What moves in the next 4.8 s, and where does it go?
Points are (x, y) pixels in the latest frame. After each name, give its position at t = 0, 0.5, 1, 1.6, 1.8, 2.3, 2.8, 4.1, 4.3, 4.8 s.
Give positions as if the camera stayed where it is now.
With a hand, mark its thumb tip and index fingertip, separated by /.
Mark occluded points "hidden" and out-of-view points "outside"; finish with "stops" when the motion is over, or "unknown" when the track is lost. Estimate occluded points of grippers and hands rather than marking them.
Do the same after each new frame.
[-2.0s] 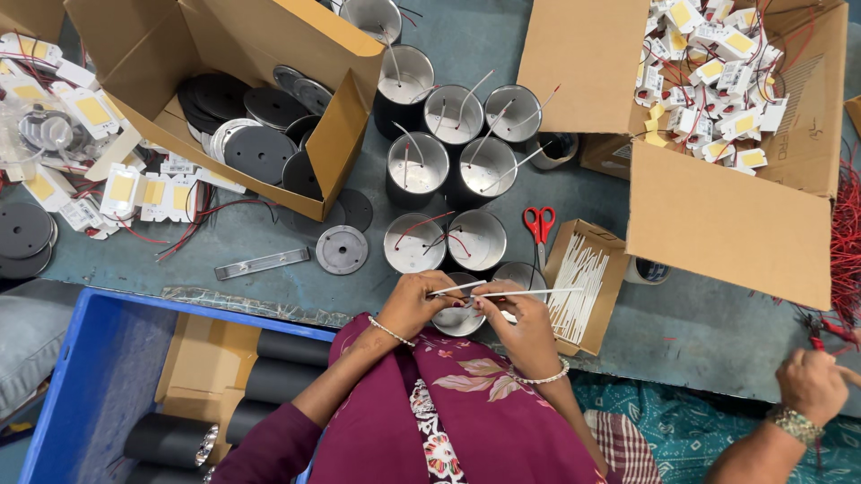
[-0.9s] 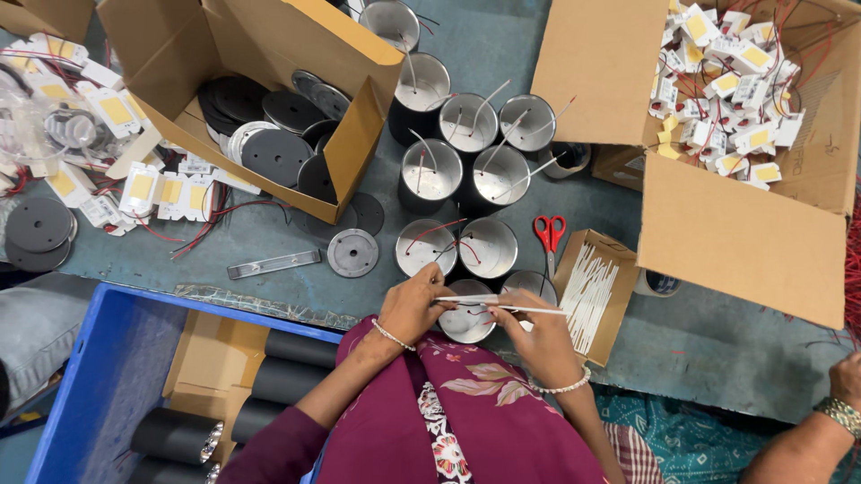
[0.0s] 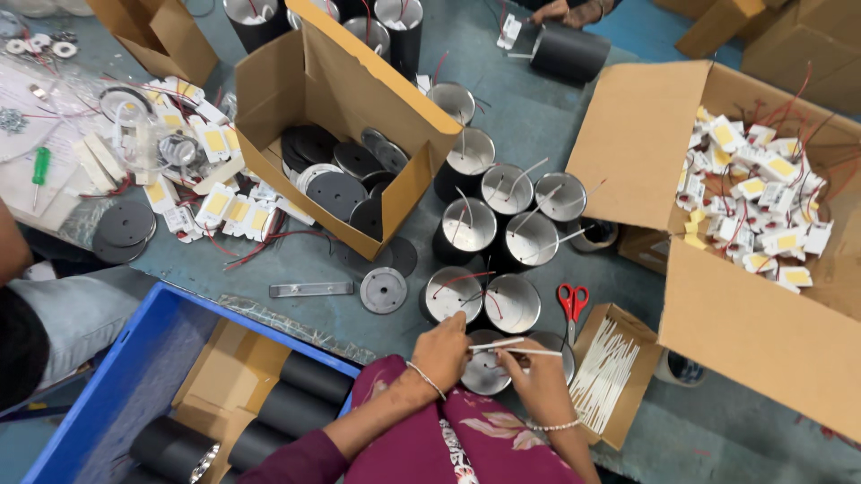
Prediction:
white sleeve tube: (530, 351) (543, 352) (541, 346) (532, 332) (537, 337) (532, 333) (521, 331) (522, 330) (521, 335) (506, 333)
left hand: (469, 355)/(462, 352) (467, 355)/(469, 352) (474, 350)/(476, 347) (481, 342)/(480, 340) (476, 342)/(473, 337) (481, 343)/(475, 337) (478, 341)/(474, 336) (488, 340)/(481, 332) (483, 339)/(477, 332) (472, 347)/(470, 340)
right hand: (501, 354)/(499, 348) (501, 354)/(495, 347) (500, 349)/(499, 344) (494, 343)/(494, 339) (498, 344)/(495, 335) (493, 340)/(491, 333) (494, 341)/(492, 334) (489, 339)/(493, 334) (489, 342)/(492, 337) (478, 346)/(485, 340)

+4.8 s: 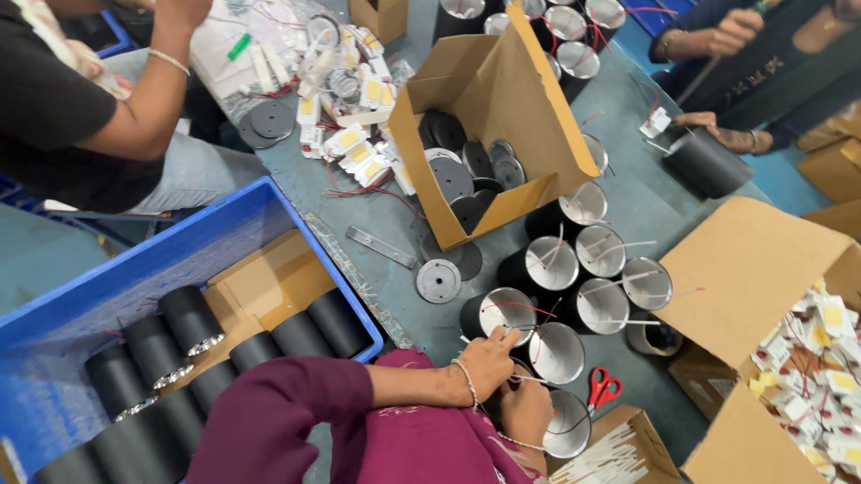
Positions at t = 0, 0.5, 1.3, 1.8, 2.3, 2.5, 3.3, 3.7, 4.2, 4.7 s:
white sleeve tube: (518, 376) (519, 316) hidden hidden hidden hidden (482, 411) stops
white sleeve tube: (533, 380) (570, 401) (647, 445) (656, 442) (633, 431) (625, 423) (574, 415) (561, 396) (540, 402) hidden
left hand: (500, 374)/(500, 367) (514, 328)/(528, 336) (556, 398)/(555, 390) (542, 401)/(550, 402) (542, 398)/(550, 399) (540, 399)/(551, 401) (510, 399)/(517, 401) (509, 404)/(514, 399) (504, 385)/(502, 386) (511, 387)/(514, 384)
right hand: (501, 378)/(510, 376) (488, 373)/(492, 372) (627, 449)/(603, 441) (626, 450)/(600, 441) (592, 417)/(585, 403) (587, 413)/(580, 398) (555, 410)/(550, 393) (542, 402)/(541, 395) (520, 405)/(518, 400) (509, 397)/(509, 400)

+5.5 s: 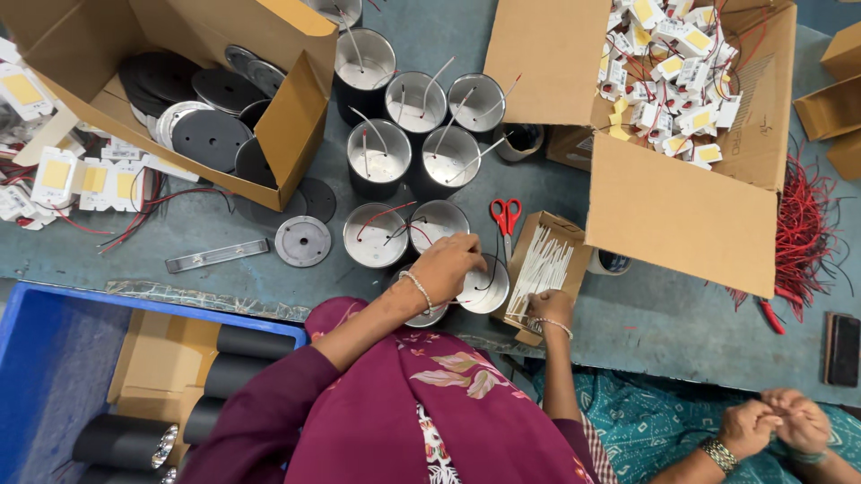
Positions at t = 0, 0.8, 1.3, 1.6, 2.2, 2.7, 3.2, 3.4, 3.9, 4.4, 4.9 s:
white sleeve tube: hidden (559, 284) (567, 272) (553, 259) (549, 253) (522, 273) (506, 280) (487, 275) (473, 315) stops
left hand: (461, 271)/(481, 271) (454, 297)/(456, 298) (480, 271)/(491, 269) (481, 271)/(492, 268) (481, 274)/(493, 272) (482, 278)/(492, 273) (472, 278)/(471, 272) (462, 273)/(484, 259) (482, 266)/(484, 250) (516, 279)/(515, 270) (507, 273)/(516, 272)
right hand: (529, 295)/(533, 305) (551, 291)/(549, 292) (556, 273)/(558, 269) (541, 261)/(548, 254) (533, 263)/(542, 251) (502, 279)/(502, 271) (491, 284)/(488, 275) (474, 279)/(470, 272) (544, 274)/(541, 273) (533, 284)/(539, 292) (570, 280)/(567, 270)

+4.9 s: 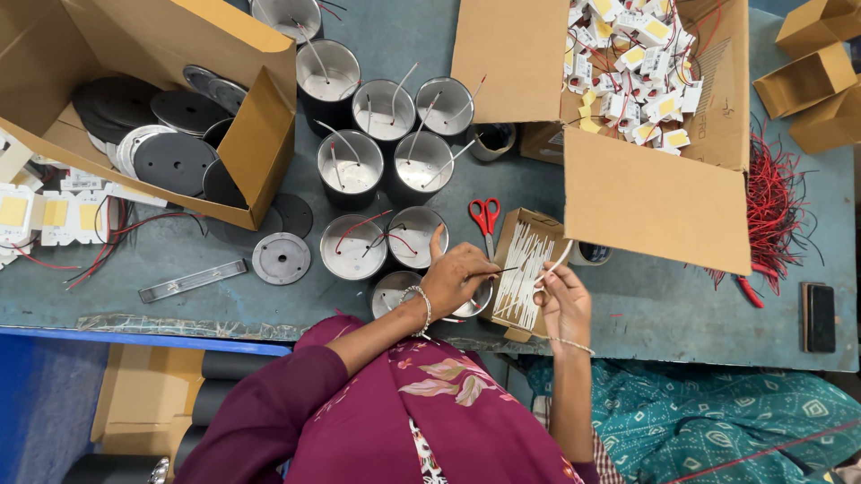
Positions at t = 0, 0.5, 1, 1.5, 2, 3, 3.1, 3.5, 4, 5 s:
white sleeve tube: (554, 263) (580, 260) (564, 263) (533, 268) (518, 276) (470, 290) (469, 288) (477, 275) (478, 315) (478, 315)
left hand: (487, 276)/(496, 273) (487, 278)/(495, 275) (485, 277)/(494, 274) (485, 280)/(495, 276) (489, 280)/(496, 277) (464, 289)/(465, 288) (466, 288)/(466, 286) (469, 287)/(470, 279) (436, 264)/(445, 257) (473, 291)/(475, 287)
right hand: (551, 277)/(548, 267) (553, 266)/(555, 258) (546, 266)/(548, 259) (532, 276)/(532, 268) (526, 279)/(525, 275) (492, 292)/(496, 284) (490, 292)/(496, 279) (477, 296)/(484, 292) (526, 288)/(524, 282) (523, 300)/(530, 306)

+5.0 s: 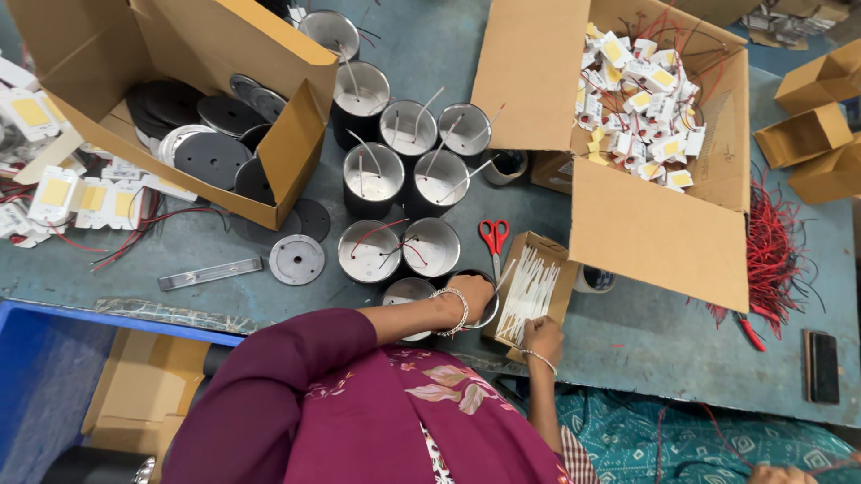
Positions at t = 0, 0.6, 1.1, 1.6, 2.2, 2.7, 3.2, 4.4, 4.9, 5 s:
white sleeve tube: hidden hidden (560, 309) (597, 262) (513, 242) (521, 239) (528, 244) (522, 248) (496, 255) (483, 253)
left hand: (479, 305)/(481, 302) (481, 304)/(485, 303) (484, 309)/(485, 307) (430, 256)/(427, 257) (456, 258)/(454, 251) (455, 256)/(460, 250) (453, 254)/(459, 249) (452, 256)/(456, 251) (437, 267)/(438, 263) (433, 266)/(434, 268)
right hand: (527, 320)/(533, 327) (528, 320)/(533, 327) (548, 312)/(547, 317) (574, 270)/(574, 255) (485, 254)/(484, 238) (490, 246)/(492, 237) (495, 248)/(499, 242) (489, 249)/(491, 245) (465, 258)/(462, 252) (457, 262)/(457, 256)

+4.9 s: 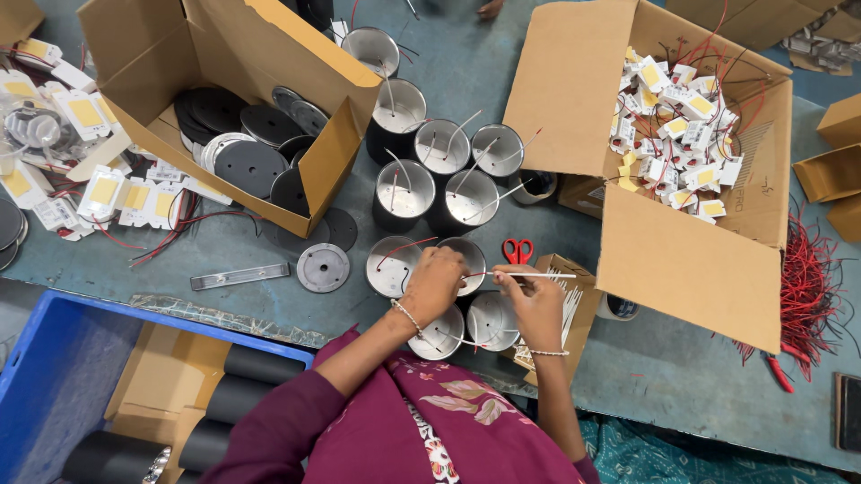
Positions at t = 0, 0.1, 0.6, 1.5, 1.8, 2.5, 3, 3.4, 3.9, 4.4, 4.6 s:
white sleeve tube: (530, 274) (516, 271) (479, 260) (466, 258) (468, 255) (468, 266) (474, 267) hidden hidden hidden hidden
white sleeve tube: hidden hidden hidden hidden hidden hidden hidden hidden hidden (585, 247) (543, 247)
left hand: (467, 282)/(469, 278) (463, 280)/(464, 282) (447, 264)/(447, 249) (429, 269)/(421, 249) (441, 266)/(439, 258) (460, 260)/(465, 253) (463, 254)/(466, 247) (466, 252)/(468, 247) (464, 254)/(467, 249) (462, 257)/(464, 252) (459, 260)/(461, 253)
right hand: (498, 275)/(495, 269) (489, 279)/(489, 273) (460, 284)/(471, 280) (455, 267)/(465, 262) (453, 279)/(463, 272) (462, 277)/(471, 265) (490, 269)/(491, 255) (555, 327)/(557, 337) (558, 344)/(564, 332) (568, 252)/(564, 247) (508, 251)/(515, 232)

